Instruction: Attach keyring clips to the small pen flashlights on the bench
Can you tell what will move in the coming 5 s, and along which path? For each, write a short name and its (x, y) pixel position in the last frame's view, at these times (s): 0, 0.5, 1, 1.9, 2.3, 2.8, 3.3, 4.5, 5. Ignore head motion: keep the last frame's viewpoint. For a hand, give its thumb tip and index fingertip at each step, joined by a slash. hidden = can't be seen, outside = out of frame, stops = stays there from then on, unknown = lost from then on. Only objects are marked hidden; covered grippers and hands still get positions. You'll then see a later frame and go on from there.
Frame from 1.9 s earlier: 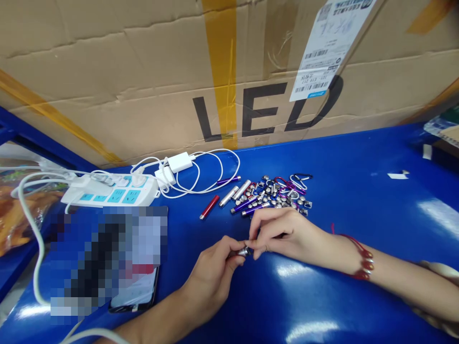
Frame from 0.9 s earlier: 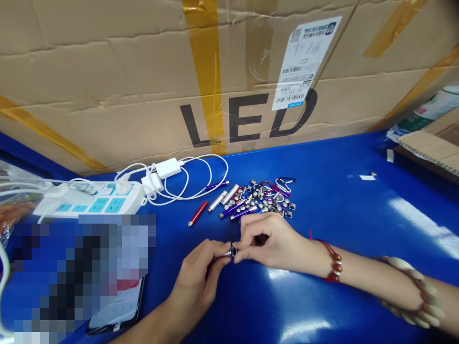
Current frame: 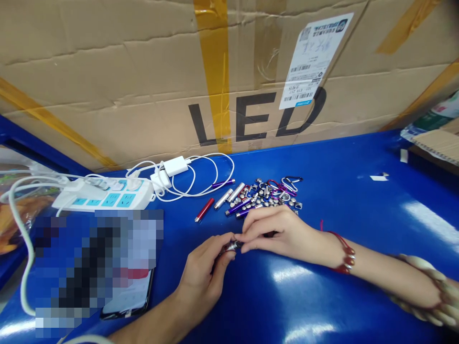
gray pen flashlight: (229, 247) (232, 250) (236, 256) (227, 252) stops
small metal end cap: (237, 244) (239, 249) (241, 256) (236, 248) hidden hidden hidden hidden hidden
left hand: (230, 250)/(239, 237) (230, 252)/(243, 246) (232, 257)/(236, 265) (233, 252)/(236, 249) (233, 252)/(238, 239) (236, 255)/(240, 242) (236, 255)/(241, 244) stops
right hand: (245, 250)/(239, 246) (246, 249)/(243, 256) (246, 255)/(243, 262) (235, 253)/(247, 252) (265, 198)/(272, 199) (260, 193)/(251, 191) (260, 193)/(254, 192) (230, 186)/(229, 186) (225, 187)/(225, 187)

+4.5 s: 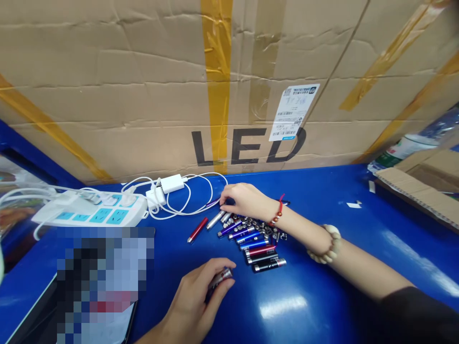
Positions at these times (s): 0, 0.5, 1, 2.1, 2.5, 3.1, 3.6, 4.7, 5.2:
gray pen flashlight: (220, 277) (222, 277) (223, 278) (222, 269) (207, 267) (208, 262) (216, 268) stops
small metal end cap: hidden hidden hidden hidden (209, 228) (210, 258) (221, 266) (222, 266) (224, 263)
left hand: (229, 280)/(235, 267) (230, 280)/(236, 267) (229, 280)/(235, 268) (224, 273)/(232, 262) (211, 266)/(216, 259) (210, 265)/(217, 271) (214, 272)/(223, 259) (216, 272)/(222, 268) (214, 268)/(216, 278)
right hand: (224, 207)/(224, 206) (220, 207)/(220, 207) (213, 218)/(212, 218) (217, 220)/(215, 216) (210, 231)/(205, 223) (213, 261)/(212, 256) (221, 275)/(228, 264) (224, 273)/(231, 268) (223, 274)/(229, 260)

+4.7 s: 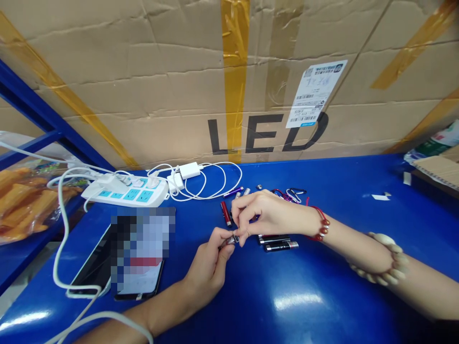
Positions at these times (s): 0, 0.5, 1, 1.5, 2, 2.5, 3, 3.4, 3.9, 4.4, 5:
gray pen flashlight: (229, 240) (228, 240) (220, 241) (219, 231) (220, 230) (229, 238) (230, 240) (226, 233) (221, 233) (218, 232) (219, 228)
small metal end cap: (236, 238) (237, 236) (229, 237) (226, 224) (225, 228) (232, 235) (234, 238) (231, 231) (227, 226) stops
left hand: (230, 245)/(235, 243) (228, 242)/(230, 249) (228, 239)/(230, 238) (225, 231)/(230, 228) (223, 231)/(231, 226) (230, 239)/(235, 252) (230, 241)/(237, 251) (227, 237)/(237, 229) (226, 233)/(232, 224) (226, 231)/(230, 222) (223, 228)/(228, 220)
right hand: (237, 242)/(243, 241) (236, 245)/(242, 235) (228, 245)/(238, 237) (227, 232)/(231, 220) (230, 231)/(231, 231) (236, 236)/(240, 241) (235, 244)/(244, 241) (230, 237)/(242, 233) (226, 231)/(240, 227) (223, 231)/(241, 225) (229, 230)/(225, 226)

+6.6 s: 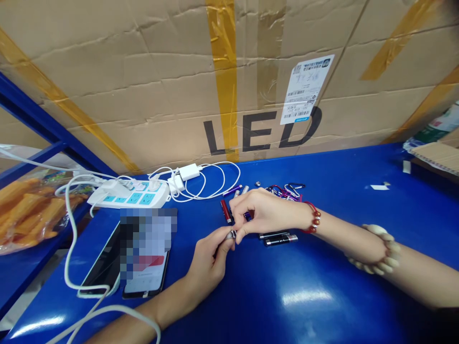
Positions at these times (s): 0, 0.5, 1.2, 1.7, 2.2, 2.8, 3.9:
gray pen flashlight: (229, 235) (225, 233) (228, 232) (225, 232) (227, 228) (224, 226) (226, 231)
small metal end cap: (234, 233) (232, 228) (234, 227) (232, 225) (231, 223) (228, 223) (230, 227)
left hand: (231, 236)/(237, 244) (231, 233)/(237, 232) (233, 235)/(239, 225) (231, 234)/(236, 222) (230, 232)/(236, 229) (225, 228)/(234, 224) (227, 233)/(230, 240)
right hand: (234, 241)/(241, 234) (232, 233)/(240, 229) (235, 235)/(244, 225) (234, 234)/(244, 224) (235, 231)/(229, 220) (233, 227)/(232, 226) (234, 224)/(237, 232)

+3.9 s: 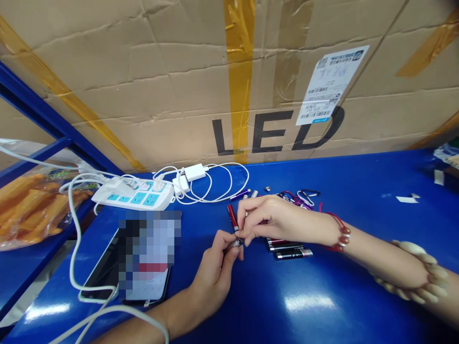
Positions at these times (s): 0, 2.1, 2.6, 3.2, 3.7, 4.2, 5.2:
gray pen flashlight: (235, 243) hidden hidden (230, 246) (247, 257) hidden hidden

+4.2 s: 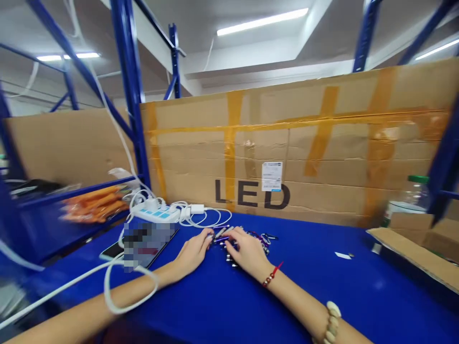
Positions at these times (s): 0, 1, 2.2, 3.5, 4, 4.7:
left hand: (212, 238)/(215, 236) (227, 229)/(232, 223) (234, 238)/(238, 235) (234, 239)/(237, 239) (235, 244)/(240, 243) (235, 241)/(240, 235)
right hand: (227, 242)/(221, 238) (230, 240)/(232, 241) (237, 239)/(238, 235) (235, 242)/(238, 238) (235, 247)/(240, 246) (236, 244)/(240, 242)

